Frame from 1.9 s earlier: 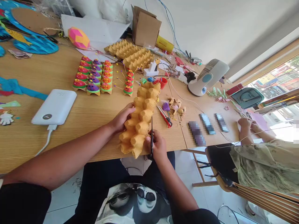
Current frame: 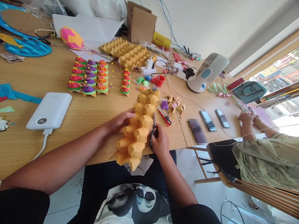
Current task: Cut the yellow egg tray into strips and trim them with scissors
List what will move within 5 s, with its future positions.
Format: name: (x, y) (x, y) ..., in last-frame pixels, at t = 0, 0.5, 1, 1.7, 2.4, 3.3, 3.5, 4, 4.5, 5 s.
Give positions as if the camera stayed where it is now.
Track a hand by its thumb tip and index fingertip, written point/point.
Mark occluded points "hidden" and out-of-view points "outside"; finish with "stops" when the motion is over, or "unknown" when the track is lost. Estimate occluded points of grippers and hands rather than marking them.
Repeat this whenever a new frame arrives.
yellow egg tray strip: (138, 128) (140, 127) (141, 124) (134, 126) (129, 125) (122, 130) (121, 130) (122, 130) (125, 127) (131, 126)
black-handled scissors: (154, 129) (153, 128) (154, 128) (154, 130) (153, 110) (152, 115) (152, 115) (152, 113) (156, 111) (156, 112)
left hand: (137, 115)/(143, 112) (137, 116)/(144, 110) (136, 115)/(143, 109) (130, 106)/(141, 108) (128, 101)/(139, 100) (127, 102)/(136, 104) (127, 102)/(136, 105) (126, 102)/(135, 102) (126, 100)/(134, 101) (130, 102)/(136, 100)
right hand: (149, 131)/(151, 126) (149, 131)/(150, 126) (150, 131)/(151, 125) (147, 132)/(150, 127) (147, 113)/(149, 107) (151, 115)/(148, 113) (149, 115)/(148, 114) (148, 113)/(149, 113) (149, 111)/(152, 111) (148, 113)/(152, 110)

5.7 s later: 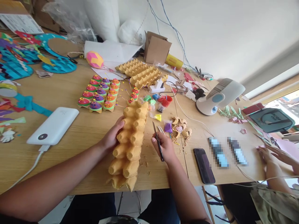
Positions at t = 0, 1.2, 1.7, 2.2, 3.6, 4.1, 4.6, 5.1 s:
right hand: (148, 138)/(153, 142) (142, 140)/(150, 145) (142, 139)/(149, 143) (141, 138)/(148, 143) (144, 140)/(147, 141) stops

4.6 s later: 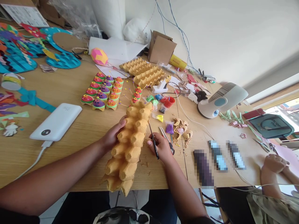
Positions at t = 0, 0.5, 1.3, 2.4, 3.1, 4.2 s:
yellow egg tray strip: (129, 145) (130, 146) (130, 147) (123, 149) (123, 147) (123, 147)
black-handled scissors: (153, 139) (153, 141) (153, 139) (154, 141) (156, 140) (161, 136)
left hand: (127, 119)/(133, 114) (127, 121)/(132, 114) (129, 121)/(135, 114) (126, 120)/(131, 122) stops
right hand: (144, 141)/(149, 140) (144, 140)/(148, 140) (143, 139)/(148, 140) (157, 138)/(147, 145) (160, 134)/(149, 143) (154, 136)/(151, 136)

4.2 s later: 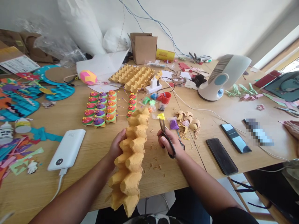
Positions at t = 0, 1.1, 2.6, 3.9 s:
yellow egg tray strip: (131, 156) (132, 157) (133, 155) (145, 153)
black-handled scissors: (165, 135) (155, 134) (157, 135) (159, 132)
left hand: (128, 129)/(134, 130) (130, 131)/(135, 132) (128, 129)/(134, 130) (133, 135)/(140, 129)
right hand: (158, 137)/(156, 137) (153, 140)/(152, 132) (151, 140)/(153, 135) (154, 137)/(155, 131)

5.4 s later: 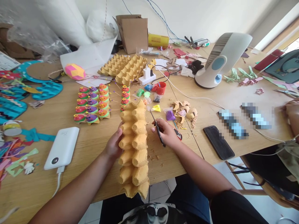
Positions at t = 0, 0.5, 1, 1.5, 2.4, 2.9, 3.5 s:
yellow egg tray strip: (134, 148) (131, 148) (130, 148) (128, 148) (119, 155) (117, 155) (116, 157)
black-handled scissors: (156, 128) (154, 129) (155, 129) (155, 128) (151, 129) (152, 129) (153, 131)
left hand: (122, 127)/(126, 117) (122, 127)/(126, 118) (122, 127)/(127, 120) (119, 124)/(126, 123) (125, 122)/(132, 129) stops
right hand: (147, 129)/(152, 126) (146, 134)/(148, 130) (147, 131)/(149, 129) (147, 131)/(148, 128) (149, 136)/(146, 127) (145, 135)/(148, 128) (146, 136)/(148, 128)

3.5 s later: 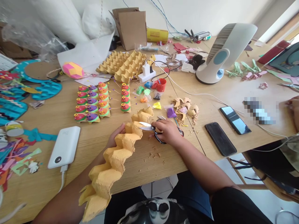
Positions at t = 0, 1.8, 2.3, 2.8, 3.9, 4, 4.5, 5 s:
yellow egg tray strip: (118, 155) hidden hidden (115, 155) (127, 153) (124, 151) (116, 152) (113, 152)
black-handled scissors: (154, 129) (154, 129) (155, 129) (157, 127) (158, 125) (158, 124) (154, 121) (154, 122)
right hand: (147, 134)/(149, 126) (147, 136)/(150, 128) (147, 134)/(151, 128) (148, 133)/(152, 126) (149, 128)/(152, 123) (149, 128)/(152, 123) (153, 127)/(151, 119) (152, 128)/(150, 120)

